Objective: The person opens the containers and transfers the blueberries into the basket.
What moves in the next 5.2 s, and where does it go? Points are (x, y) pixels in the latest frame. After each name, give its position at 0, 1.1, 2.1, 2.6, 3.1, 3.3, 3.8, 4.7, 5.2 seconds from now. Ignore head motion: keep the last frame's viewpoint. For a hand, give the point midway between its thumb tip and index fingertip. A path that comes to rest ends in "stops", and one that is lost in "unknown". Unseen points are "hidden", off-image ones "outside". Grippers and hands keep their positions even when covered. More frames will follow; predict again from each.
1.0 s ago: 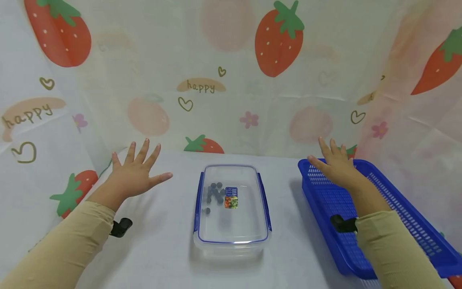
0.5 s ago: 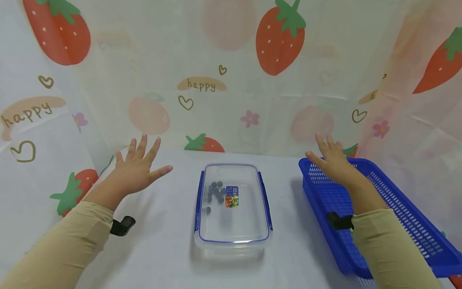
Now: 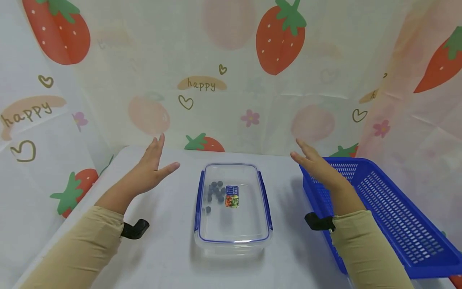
left hand: (172, 149) (187, 169) (204, 188) (201, 187) (201, 188) (200, 188) (201, 186) (196, 190) (201, 188)
right hand: (287, 145) (259, 173) (254, 185) stops

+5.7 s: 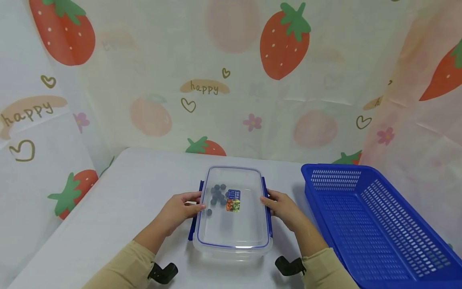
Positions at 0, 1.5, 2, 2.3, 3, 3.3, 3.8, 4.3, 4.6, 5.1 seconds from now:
clear plastic lid with blue rim: (234, 206) (233, 204) (234, 204) (233, 204) (234, 204) (235, 202) (238, 199) (240, 196) (240, 195) (236, 193)

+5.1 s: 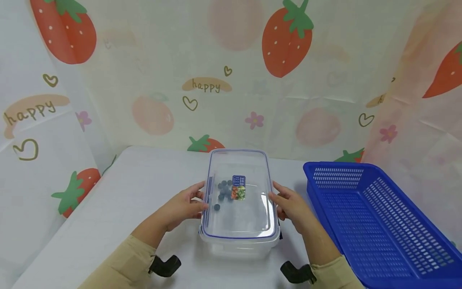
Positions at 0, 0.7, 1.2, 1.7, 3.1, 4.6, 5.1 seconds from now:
clear plastic lid with blue rim: (238, 191) (192, 180) (152, 183) (135, 200) (142, 211) stops
left hand: (208, 190) (162, 183) (123, 188) (111, 205) (114, 207) (167, 156) (190, 164)
right hand: (264, 185) (224, 181) (186, 190) (167, 207) (168, 213) (263, 154) (275, 167)

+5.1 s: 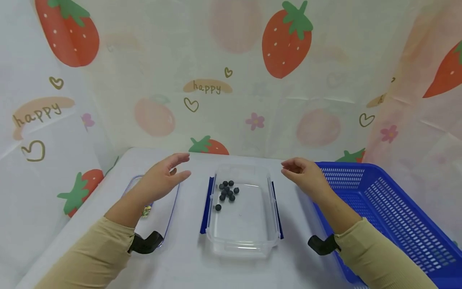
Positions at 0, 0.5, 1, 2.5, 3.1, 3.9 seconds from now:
left hand: (191, 164) (216, 191) (223, 208) unknown
right hand: (275, 167) (272, 170) (271, 171) (225, 170) (218, 190) (217, 203)

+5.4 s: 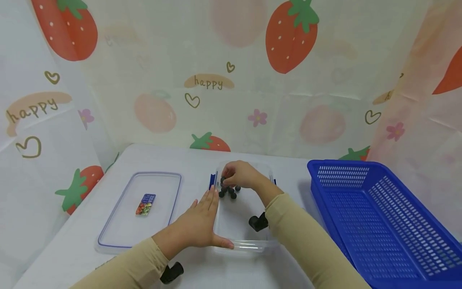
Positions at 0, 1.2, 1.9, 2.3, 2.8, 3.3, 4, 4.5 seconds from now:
blueberry: (222, 181) (298, 152) (334, 165) (338, 174) (337, 182) (338, 183) hidden hidden
right hand: (221, 179) (289, 153) (323, 164) (328, 173) (327, 180) (328, 180) (332, 174) (329, 160)

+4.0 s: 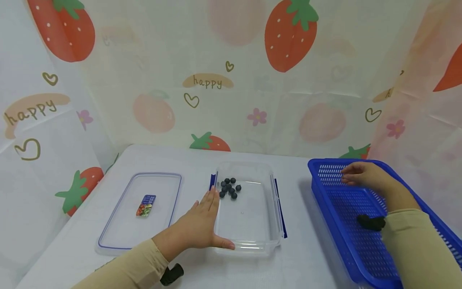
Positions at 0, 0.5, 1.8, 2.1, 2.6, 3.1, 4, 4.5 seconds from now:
blueberry: (234, 196) (234, 196) (234, 196) (234, 196) (234, 196) (233, 196) (232, 193) (239, 172)
right hand: (333, 172) (329, 159) (240, 160) (227, 169) (228, 183) (231, 191) (231, 191) (236, 171)

